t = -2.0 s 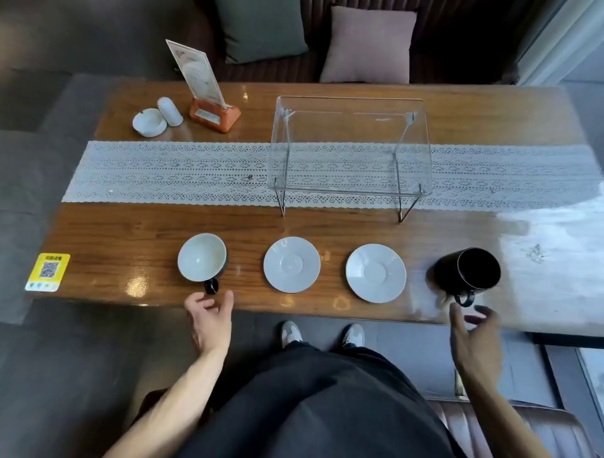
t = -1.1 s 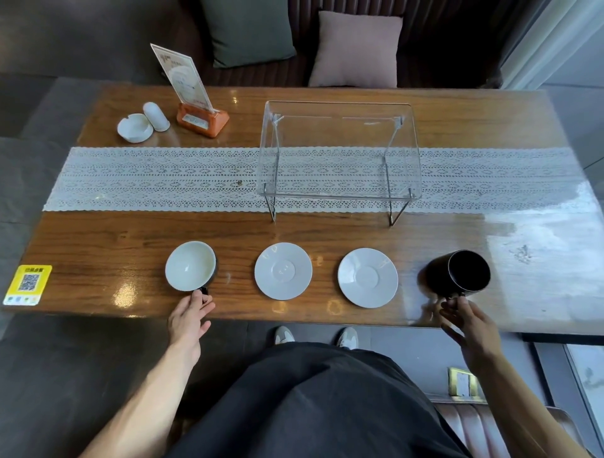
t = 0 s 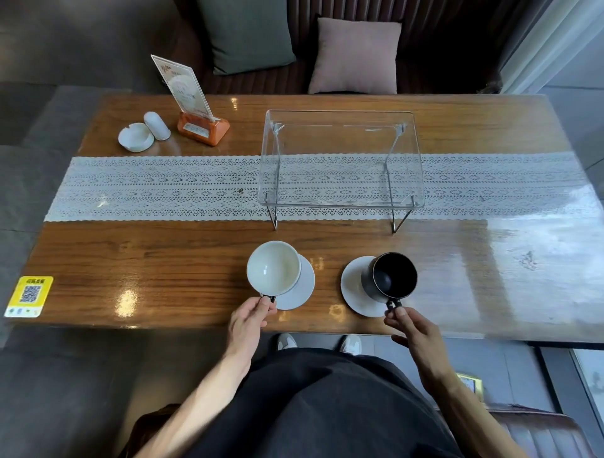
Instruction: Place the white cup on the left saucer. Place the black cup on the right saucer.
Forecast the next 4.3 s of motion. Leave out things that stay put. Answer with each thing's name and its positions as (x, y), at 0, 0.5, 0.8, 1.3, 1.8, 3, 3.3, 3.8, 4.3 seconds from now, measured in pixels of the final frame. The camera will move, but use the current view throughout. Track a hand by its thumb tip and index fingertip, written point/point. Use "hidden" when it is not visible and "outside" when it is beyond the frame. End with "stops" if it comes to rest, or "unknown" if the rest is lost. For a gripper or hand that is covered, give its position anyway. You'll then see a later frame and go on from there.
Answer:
wide cup with white interior: (274, 268) (279, 272) (283, 272) (284, 274) (283, 275) (284, 276) (284, 275) (285, 275) (286, 262)
white saucer: (288, 281) (288, 281) (288, 281) (288, 281) (288, 281) (283, 282) (283, 281) (284, 281) (285, 269)
left hand: (265, 300)/(275, 308) (271, 301)/(280, 305) (273, 301)/(281, 306) (278, 302)/(286, 309) (281, 302)/(290, 309) (269, 305)/(262, 262) (273, 303)/(265, 257) (272, 302)/(264, 256) (272, 291)/(264, 242)
right hand: (398, 309)/(385, 320) (387, 311)/(375, 322) (385, 310)/(373, 321) (386, 309)/(372, 316) (381, 310)/(373, 313) (295, 310)/(304, 270) (286, 301)/(309, 262) (286, 304)/(305, 261) (295, 300)/(315, 251)

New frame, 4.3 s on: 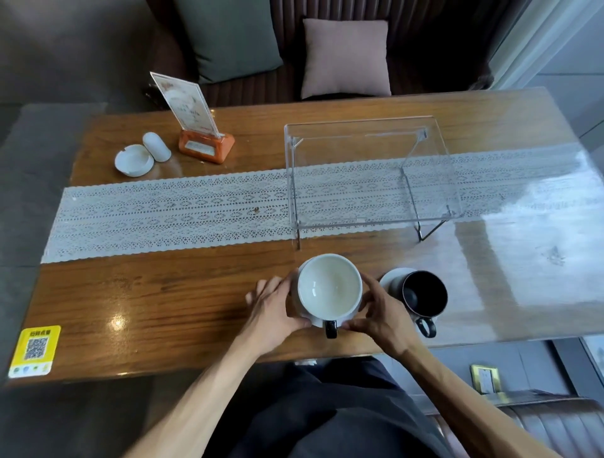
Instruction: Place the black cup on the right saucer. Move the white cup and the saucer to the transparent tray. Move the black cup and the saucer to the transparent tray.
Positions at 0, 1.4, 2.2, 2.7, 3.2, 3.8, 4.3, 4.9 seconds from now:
wide cup with white interior: (329, 288) (342, 154) (331, 153) (324, 144) stops
white saucer: (327, 295) (341, 171) (330, 170) (323, 160) stops
left hand: (314, 320)/(297, 267) (332, 195)/(307, 176) (319, 194)/(298, 171) (311, 185)/(293, 157) (310, 197)/(290, 166) (352, 303)/(351, 285) (378, 324)/(371, 298) (396, 324)/(374, 279)
right hand: (341, 327)/(353, 271) (358, 196)/(360, 149) (346, 190)/(346, 144) (336, 183)/(343, 139) (360, 186)/(368, 162) (451, 302)/(448, 287) (455, 328)/(449, 307) (427, 328)/(426, 283)

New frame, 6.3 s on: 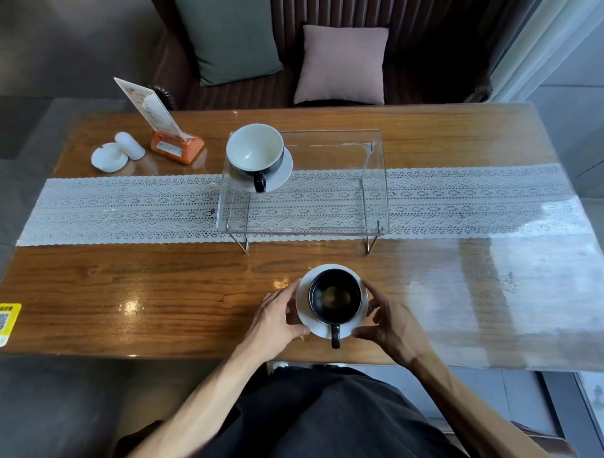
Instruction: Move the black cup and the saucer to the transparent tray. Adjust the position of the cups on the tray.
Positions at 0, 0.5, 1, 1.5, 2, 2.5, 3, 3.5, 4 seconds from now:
black mug: (335, 297) (331, 254) (335, 199) (339, 189) (338, 186) (338, 184) (339, 165) (339, 154) (339, 155)
white saucer: (331, 301) (326, 265) (332, 214) (334, 205) (333, 201) (334, 201) (335, 181) (335, 171) (334, 169)
left hand: (308, 330)/(299, 275) (300, 292)/(290, 233) (311, 236)/(298, 184) (313, 222)/(302, 175) (316, 218)/(300, 194) (317, 245)/(305, 213) (325, 222)/(310, 190) (327, 212)/(309, 177) (316, 221)/(310, 195)
right hand: (349, 334)/(359, 277) (351, 299)/(353, 234) (353, 240)/(355, 190) (353, 225)/(355, 184) (353, 224)/(369, 197) (354, 246)/(363, 214) (354, 223)/(365, 200) (355, 208)/(364, 182) (355, 223)/(357, 206)

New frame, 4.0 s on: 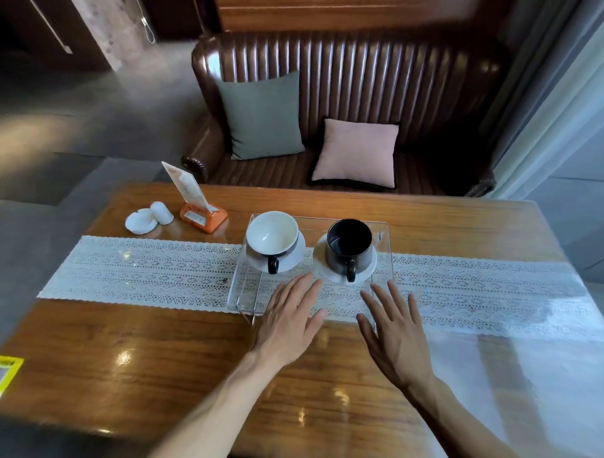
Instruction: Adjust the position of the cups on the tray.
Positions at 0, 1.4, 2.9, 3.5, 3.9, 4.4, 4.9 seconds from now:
left hand: (323, 309)/(319, 280) (237, 292)/(233, 277) (257, 267)/(249, 257) (257, 266)/(247, 255) (250, 268)/(252, 256) (246, 278)/(250, 262) (246, 280)/(250, 263)
right hand: (362, 315)/(364, 295) (288, 301)/(299, 280) (278, 295)/(286, 271) stops

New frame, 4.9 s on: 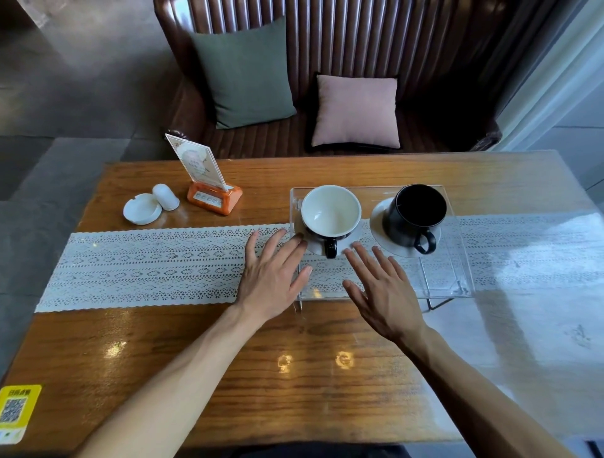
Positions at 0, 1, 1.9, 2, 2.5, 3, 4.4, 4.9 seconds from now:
white saucer: (405, 226) (413, 226) (421, 227) stops
left hand: (307, 266)/(301, 246) (409, 280)/(398, 245) (412, 279)/(400, 247) (423, 268)/(404, 248) (442, 244)/(444, 251) (435, 242)/(444, 242) (422, 249)/(416, 251) (400, 274)/(391, 246)
right hand: (347, 280)/(350, 250) (446, 278)/(441, 244) (443, 279)/(435, 249) stops

